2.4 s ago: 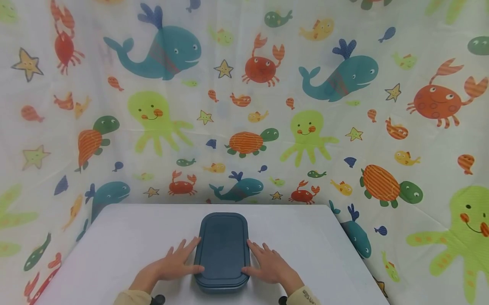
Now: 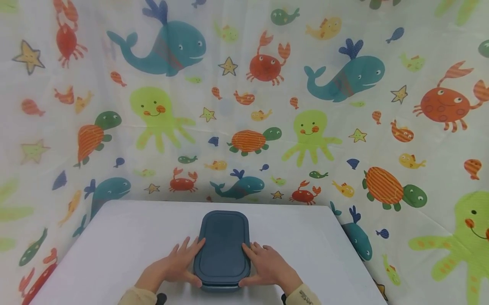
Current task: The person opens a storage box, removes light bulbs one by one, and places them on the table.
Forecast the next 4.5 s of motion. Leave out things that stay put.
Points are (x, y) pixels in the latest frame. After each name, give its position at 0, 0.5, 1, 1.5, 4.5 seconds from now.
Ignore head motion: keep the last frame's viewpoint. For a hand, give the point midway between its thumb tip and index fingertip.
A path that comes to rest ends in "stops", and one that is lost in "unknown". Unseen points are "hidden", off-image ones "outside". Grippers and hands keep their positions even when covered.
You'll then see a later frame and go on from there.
dark blue box lid: (222, 246) (222, 243) (212, 240) (190, 240) (150, 271)
left hand: (198, 262) (198, 261) (187, 259) (162, 260) (120, 294)
right hand: (236, 265) (236, 264) (226, 260) (203, 259) (164, 287)

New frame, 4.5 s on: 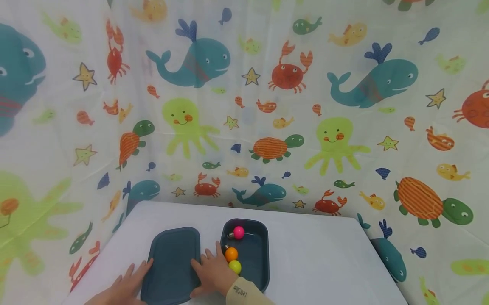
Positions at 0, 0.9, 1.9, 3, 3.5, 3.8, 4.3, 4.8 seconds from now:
left hand: (147, 283) (185, 268) (211, 268) (216, 264) (217, 265) stops
right hand: (185, 282) (197, 266) (223, 247) (236, 239) (240, 231) (239, 230) (237, 232) (235, 233)

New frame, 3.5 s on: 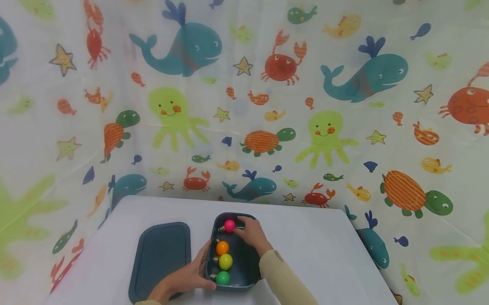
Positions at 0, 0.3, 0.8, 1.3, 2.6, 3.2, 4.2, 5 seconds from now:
pink light bulb: (228, 226) (229, 227) (229, 227) (229, 227) (237, 222) (253, 213) (290, 228) (292, 232)
right hand: (231, 225) (230, 225) (228, 226) (226, 227) (234, 224) (251, 213) (291, 230) (292, 235)

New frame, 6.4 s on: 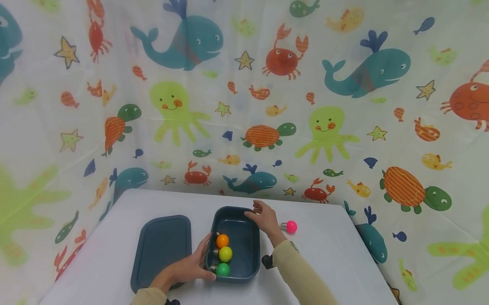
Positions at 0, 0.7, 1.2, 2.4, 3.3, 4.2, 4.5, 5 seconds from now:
orange light bulb: (222, 241) (222, 241) (221, 241) (224, 236) (253, 216) (285, 225) (289, 232) (287, 239)
right hand: (245, 208) (219, 233) (216, 237) (220, 238) (252, 216) (284, 227) (287, 233) (286, 241)

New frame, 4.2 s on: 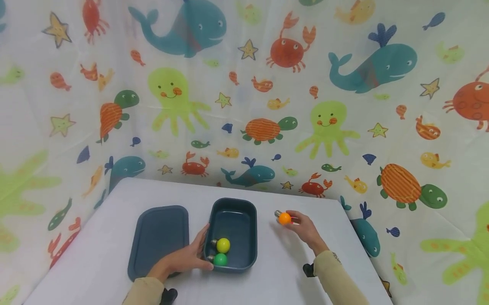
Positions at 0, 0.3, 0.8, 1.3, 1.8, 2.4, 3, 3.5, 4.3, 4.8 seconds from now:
orange light bulb: (283, 219) (286, 225) (285, 232) stops
right hand: (281, 220) (284, 226) (283, 234) (284, 235) (287, 229) (255, 211) (229, 221) (223, 225) (218, 236) (218, 243)

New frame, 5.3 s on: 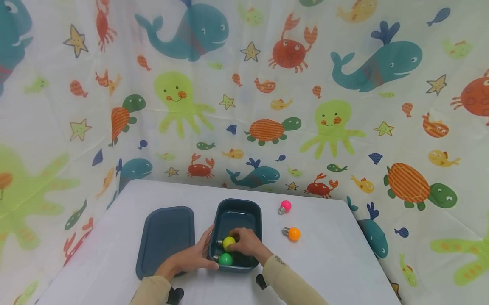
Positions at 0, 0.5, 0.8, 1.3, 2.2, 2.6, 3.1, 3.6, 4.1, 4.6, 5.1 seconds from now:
yellow light bulb: (228, 243) (236, 231) (241, 225) (253, 219) (274, 222) (283, 227) (286, 238) (288, 246) stops
right hand: (223, 243) (231, 231) (237, 225) (248, 218) (270, 221) (280, 227) (283, 239) (286, 247) (287, 247) (287, 232) (272, 221)

